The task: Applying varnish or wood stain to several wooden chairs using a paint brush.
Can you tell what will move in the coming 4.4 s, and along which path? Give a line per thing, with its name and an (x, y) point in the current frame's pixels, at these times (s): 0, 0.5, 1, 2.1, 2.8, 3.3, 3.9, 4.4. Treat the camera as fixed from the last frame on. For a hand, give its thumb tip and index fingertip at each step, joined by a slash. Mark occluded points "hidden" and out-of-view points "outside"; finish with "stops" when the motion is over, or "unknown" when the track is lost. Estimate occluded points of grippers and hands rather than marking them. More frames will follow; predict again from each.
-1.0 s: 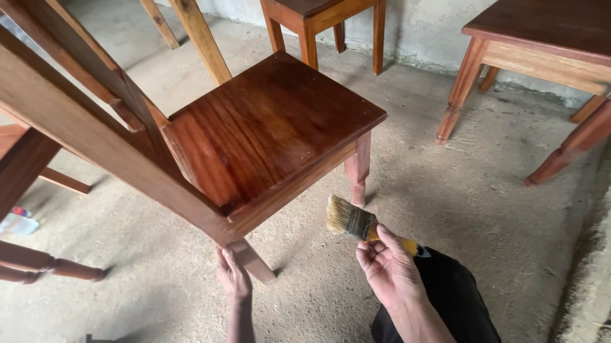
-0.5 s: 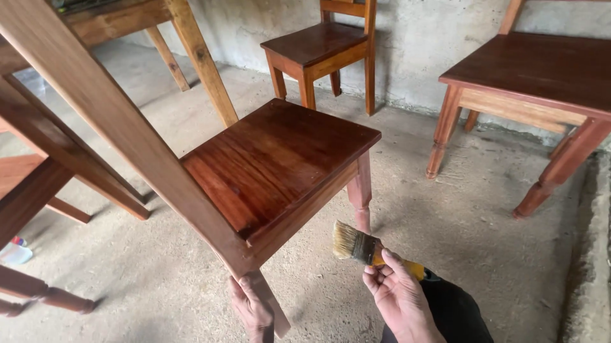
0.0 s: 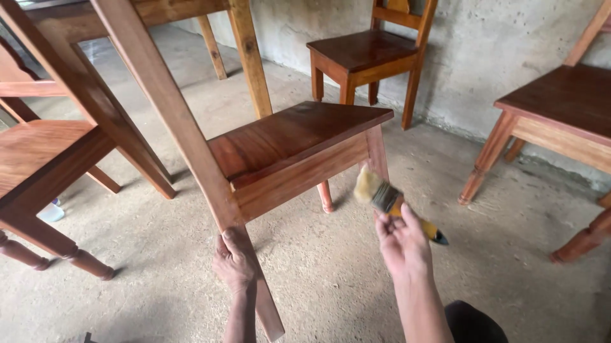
wooden chair with glossy reddish seat: (272, 162) (269, 150) (266, 151) (272, 147) (273, 148) (276, 150) (278, 148) (281, 153)
yellow-handled paint brush: (398, 206) (322, 180) (360, 148) (380, 128) (418, 145) (415, 221) (406, 181) (402, 142)
left hand: (229, 233)/(238, 240) (221, 220)/(229, 240) (217, 226)/(225, 245) (219, 222)/(232, 235) (221, 222)/(232, 237) (222, 220)/(231, 241) (227, 223)/(233, 242) (227, 221)/(234, 241)
right hand: (404, 206)/(397, 207) (317, 177)/(322, 171) (350, 147)/(351, 144) (375, 122)/(381, 124) (411, 139)/(417, 139) (409, 207)/(412, 212) (400, 173)/(400, 177) (395, 136)/(399, 142)

